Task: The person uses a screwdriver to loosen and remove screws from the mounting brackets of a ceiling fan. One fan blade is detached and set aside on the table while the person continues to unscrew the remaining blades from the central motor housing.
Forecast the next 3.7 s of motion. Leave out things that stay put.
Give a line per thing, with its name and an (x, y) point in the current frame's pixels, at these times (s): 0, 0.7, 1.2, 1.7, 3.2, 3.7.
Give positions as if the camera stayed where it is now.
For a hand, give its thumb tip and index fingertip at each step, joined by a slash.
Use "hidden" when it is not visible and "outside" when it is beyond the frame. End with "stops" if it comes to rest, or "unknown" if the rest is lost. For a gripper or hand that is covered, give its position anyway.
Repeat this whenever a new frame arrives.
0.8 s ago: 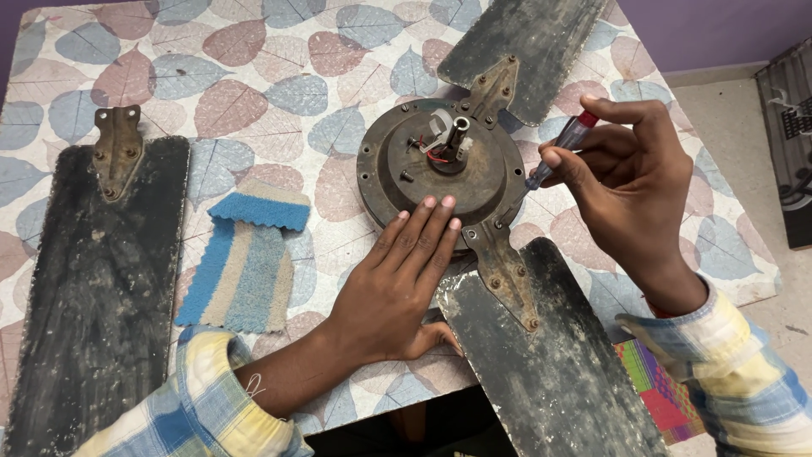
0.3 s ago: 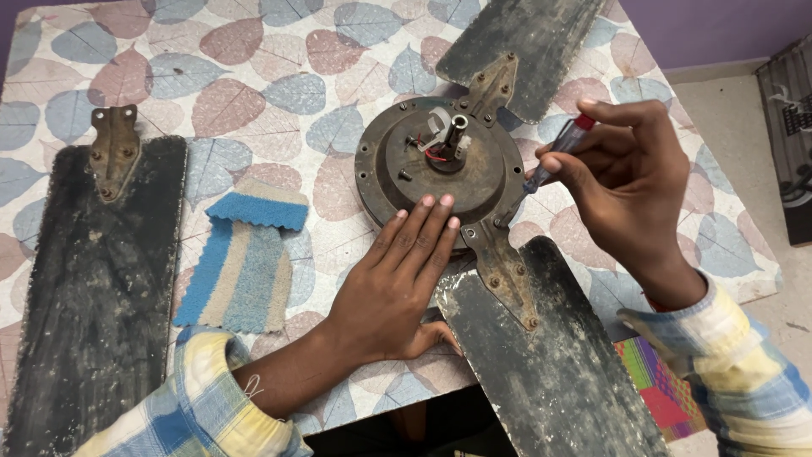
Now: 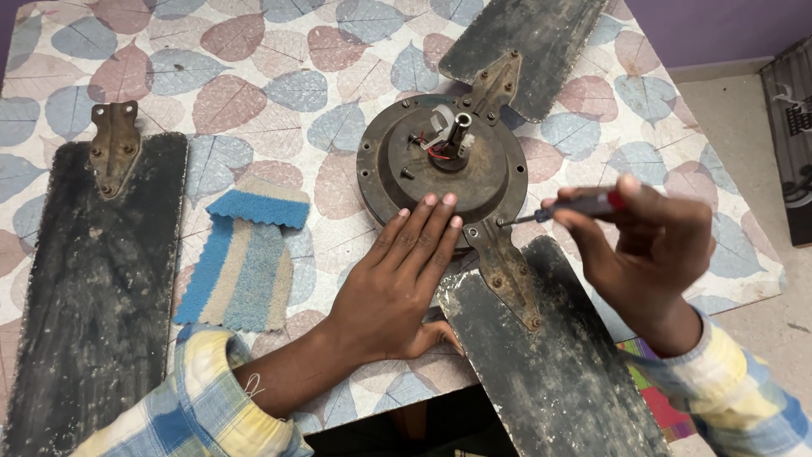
screwdriver with red cap: (565, 209) (561, 218) (569, 215) (564, 201) (554, 193) (547, 193)
right hand: (568, 216)/(625, 179) (563, 230)/(609, 197) (565, 225)/(621, 193) (561, 205)/(616, 178) (561, 206)/(586, 165) (559, 203)/(571, 163)

